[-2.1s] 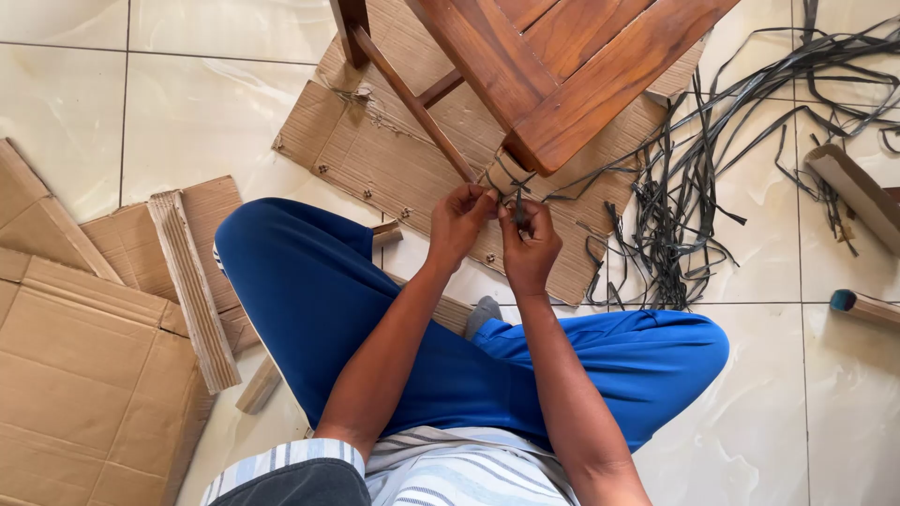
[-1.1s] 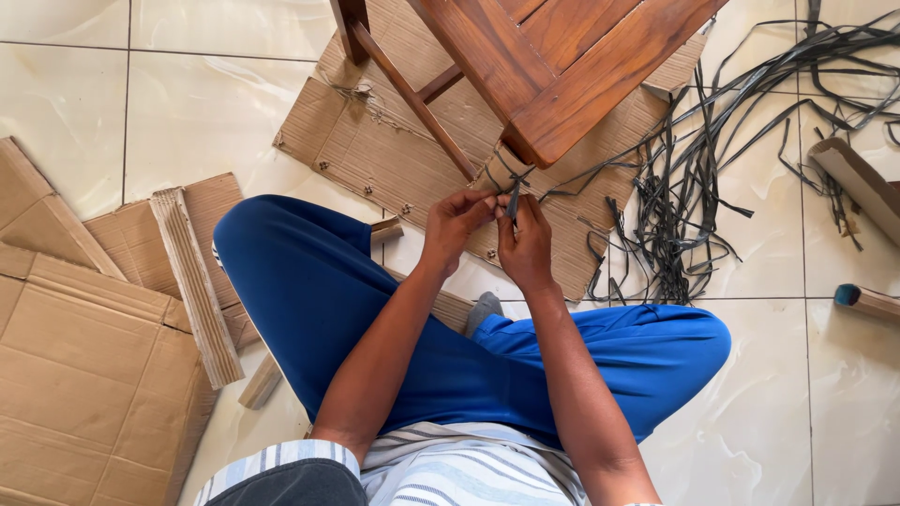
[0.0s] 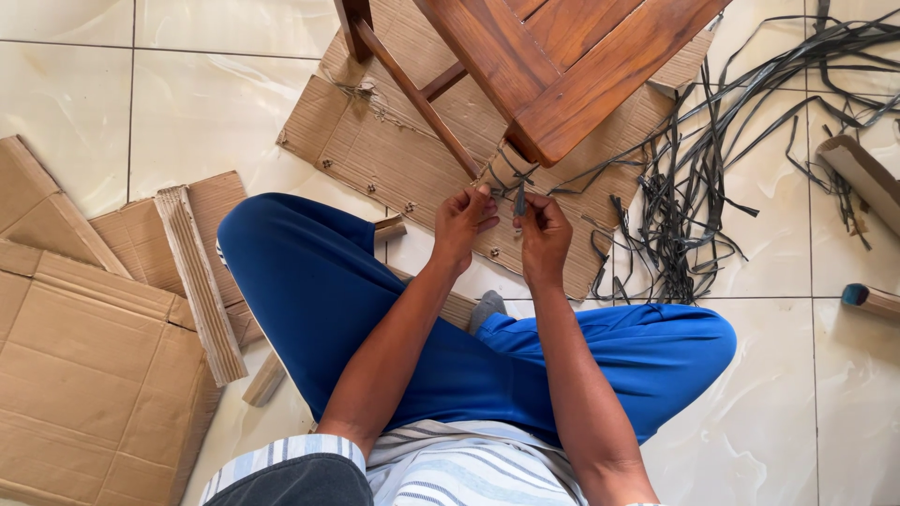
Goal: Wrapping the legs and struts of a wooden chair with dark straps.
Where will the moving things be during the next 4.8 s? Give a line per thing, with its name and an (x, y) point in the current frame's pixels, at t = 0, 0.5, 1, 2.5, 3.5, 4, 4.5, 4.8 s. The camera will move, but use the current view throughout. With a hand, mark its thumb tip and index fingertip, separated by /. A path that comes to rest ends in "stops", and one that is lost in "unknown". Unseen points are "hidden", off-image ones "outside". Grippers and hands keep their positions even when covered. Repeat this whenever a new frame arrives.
short dark strap: (599, 247) (599, 247) (599, 247) (566, 280) (531, 253) (542, 250) (557, 227) (537, 209)
left hand: (486, 186)/(489, 199) (482, 175)/(490, 182) (493, 178)/(488, 177) (513, 280)/(508, 276) (516, 269)/(516, 265) (530, 219)/(465, 161) (511, 206)/(486, 166) (509, 217)/(492, 156)
right hand: (519, 203)/(519, 199) (533, 197)/(538, 193) (530, 209)/(537, 209) (550, 271)/(549, 270) (525, 249)/(526, 251) (540, 240)/(536, 235) (559, 214)/(557, 206) (540, 178)/(539, 167)

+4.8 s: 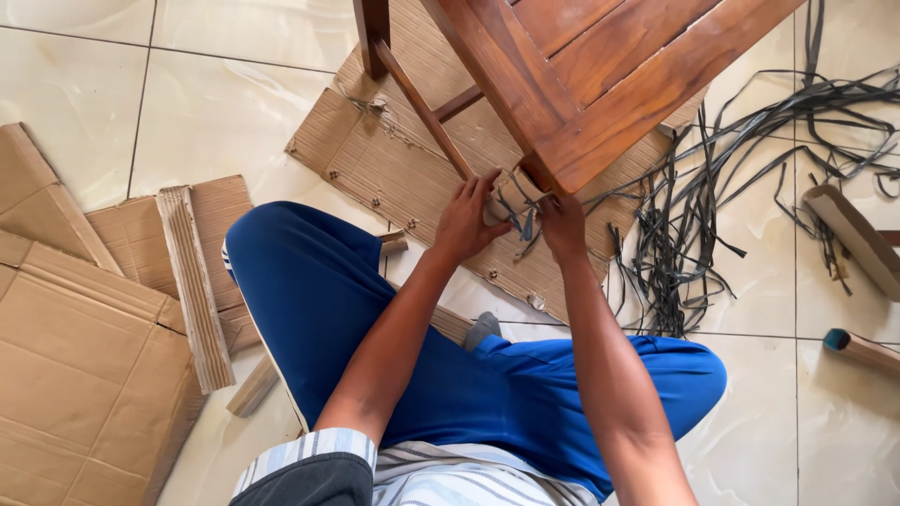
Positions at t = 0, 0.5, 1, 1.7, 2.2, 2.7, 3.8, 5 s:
short dark strap: (539, 225) (537, 215) (506, 213) (504, 224) (496, 229) (496, 229) (496, 212) (497, 210)
left hand: (512, 230)/(501, 169) (509, 230)/(504, 164) (513, 219)/(480, 200) (498, 219)/(492, 220) (479, 222)/(476, 218) (498, 233)/(495, 231) (487, 223)/(485, 220) (495, 220)/(493, 212)
right hand: (542, 196)/(543, 185) (538, 202)/(535, 202) (532, 227)/(524, 227) (500, 236)/(498, 234) (491, 241)/(489, 236) (485, 253)/(481, 252) (500, 226)/(499, 215) (505, 225)/(500, 216)

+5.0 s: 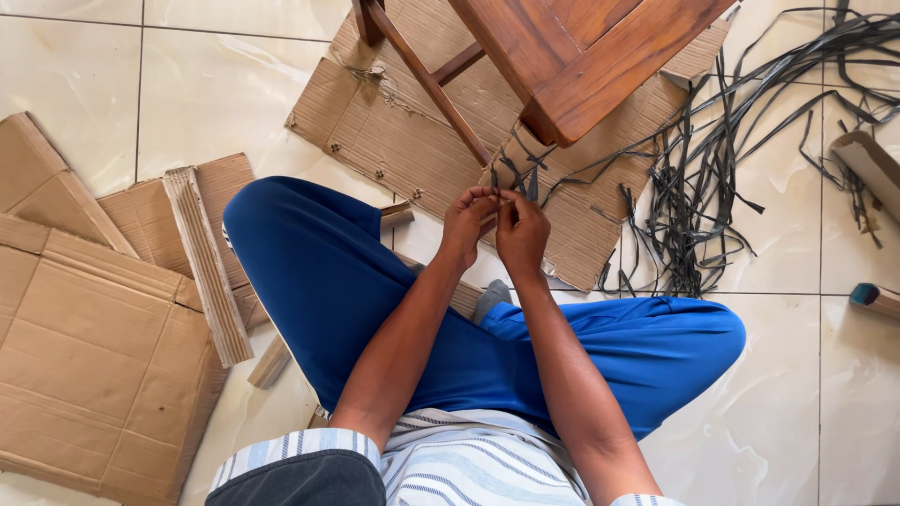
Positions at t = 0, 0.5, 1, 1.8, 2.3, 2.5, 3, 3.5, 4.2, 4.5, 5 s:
left hand: (496, 198)/(494, 191) (489, 203)/(491, 196) (479, 191)/(479, 189) (493, 209)/(495, 204) (490, 185)/(490, 188) (496, 194)/(493, 194) (494, 196)/(493, 193) (496, 196)/(496, 199) (496, 197)/(495, 185) (492, 197)/(498, 190) (491, 189)/(492, 185)
right hand: (506, 203)/(501, 194) (507, 207)/(505, 196) (534, 193)/(532, 187) (503, 203)/(504, 191) (504, 202)/(504, 193) (501, 201)/(499, 197) (505, 197)/(510, 200) (502, 201)/(502, 192) (504, 197)/(502, 193) (504, 195)/(504, 192) (508, 209)/(511, 207)

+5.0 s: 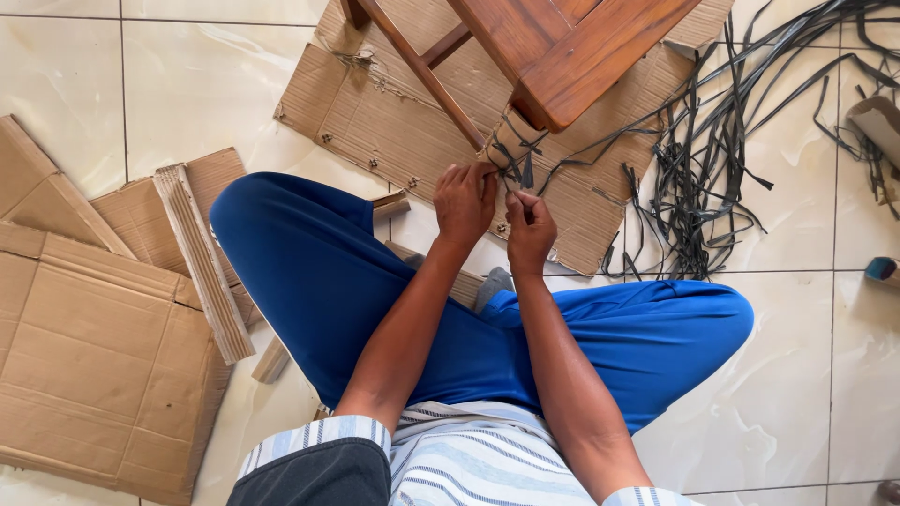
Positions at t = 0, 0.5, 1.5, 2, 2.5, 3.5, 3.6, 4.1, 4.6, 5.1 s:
short dark strap: hidden hidden hidden hidden (608, 269) (535, 232) (534, 230) (585, 229) (483, 151) (469, 162)
left hand: (492, 176)/(493, 172) (501, 187)/(494, 182) (507, 184)/(504, 187) (506, 195)/(493, 197) (525, 250)/(523, 248) (526, 216)/(525, 223) (517, 214)/(517, 223) (466, 176)/(463, 168) (467, 169)/(463, 145) (468, 168)/(467, 166)
right hand: (510, 197)/(513, 194) (503, 201)/(506, 199) (499, 206)/(502, 204) (553, 243)/(550, 240) (604, 251)/(603, 249) (551, 238)/(545, 237) (551, 240)/(551, 240) (589, 189)/(587, 186) (520, 150)/(515, 149) (489, 160)/(480, 149)

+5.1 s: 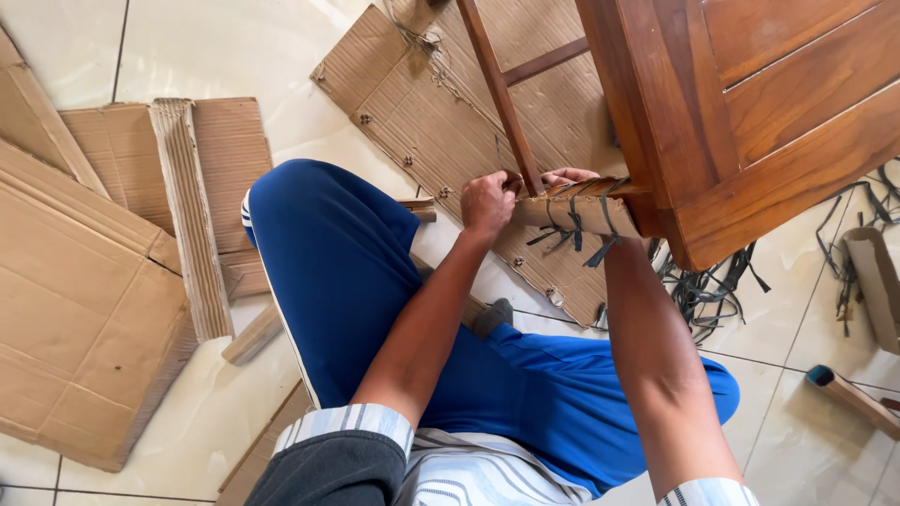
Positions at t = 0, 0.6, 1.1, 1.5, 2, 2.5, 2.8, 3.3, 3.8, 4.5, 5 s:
short dark strap: (527, 183) (542, 215) (537, 224) (534, 231) (531, 234) (534, 231) (535, 232) (534, 226) stops
left hand: (519, 186)/(518, 183) (519, 195)/(518, 191) (525, 215)/(522, 212) (528, 222)/(526, 223) (536, 230)/(530, 229) (537, 230)/(529, 229) (537, 231)/(532, 229) (529, 231)/(528, 224) (520, 233)/(521, 226) (526, 218)/(523, 213) (528, 222)/(527, 219)
right hand: (559, 191)/(545, 174) (576, 224)/(575, 227) (546, 240)/(546, 238) (533, 245)/(535, 241) (527, 248)/(528, 246) (533, 255)/(532, 244) (543, 249)/(549, 233) (543, 242)/(546, 233) (542, 241)/(540, 227) stops

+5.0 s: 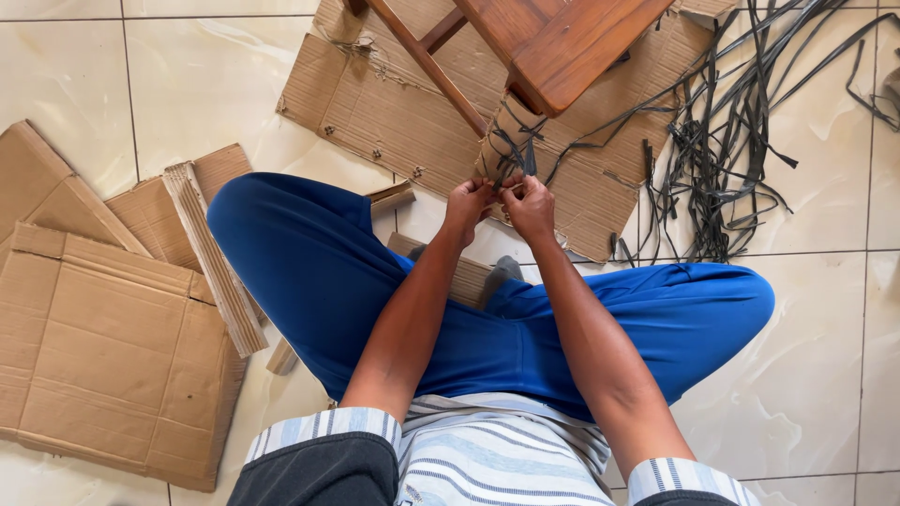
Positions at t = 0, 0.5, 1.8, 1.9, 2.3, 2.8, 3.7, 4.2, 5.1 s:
left hand: (494, 186)/(493, 183) (489, 195)/(491, 187) (474, 178)/(472, 180) (473, 178)/(470, 179) (474, 179)/(474, 179) (477, 181)/(488, 179) (489, 184)/(487, 182) (491, 181)/(489, 176) (489, 179)/(485, 185)
right hand: (504, 195)/(503, 189) (501, 197)/(498, 188) (520, 180)/(526, 181) (524, 178)/(532, 179) (534, 176)/(539, 175) (521, 186)/(520, 177) (495, 186)/(494, 180) stops

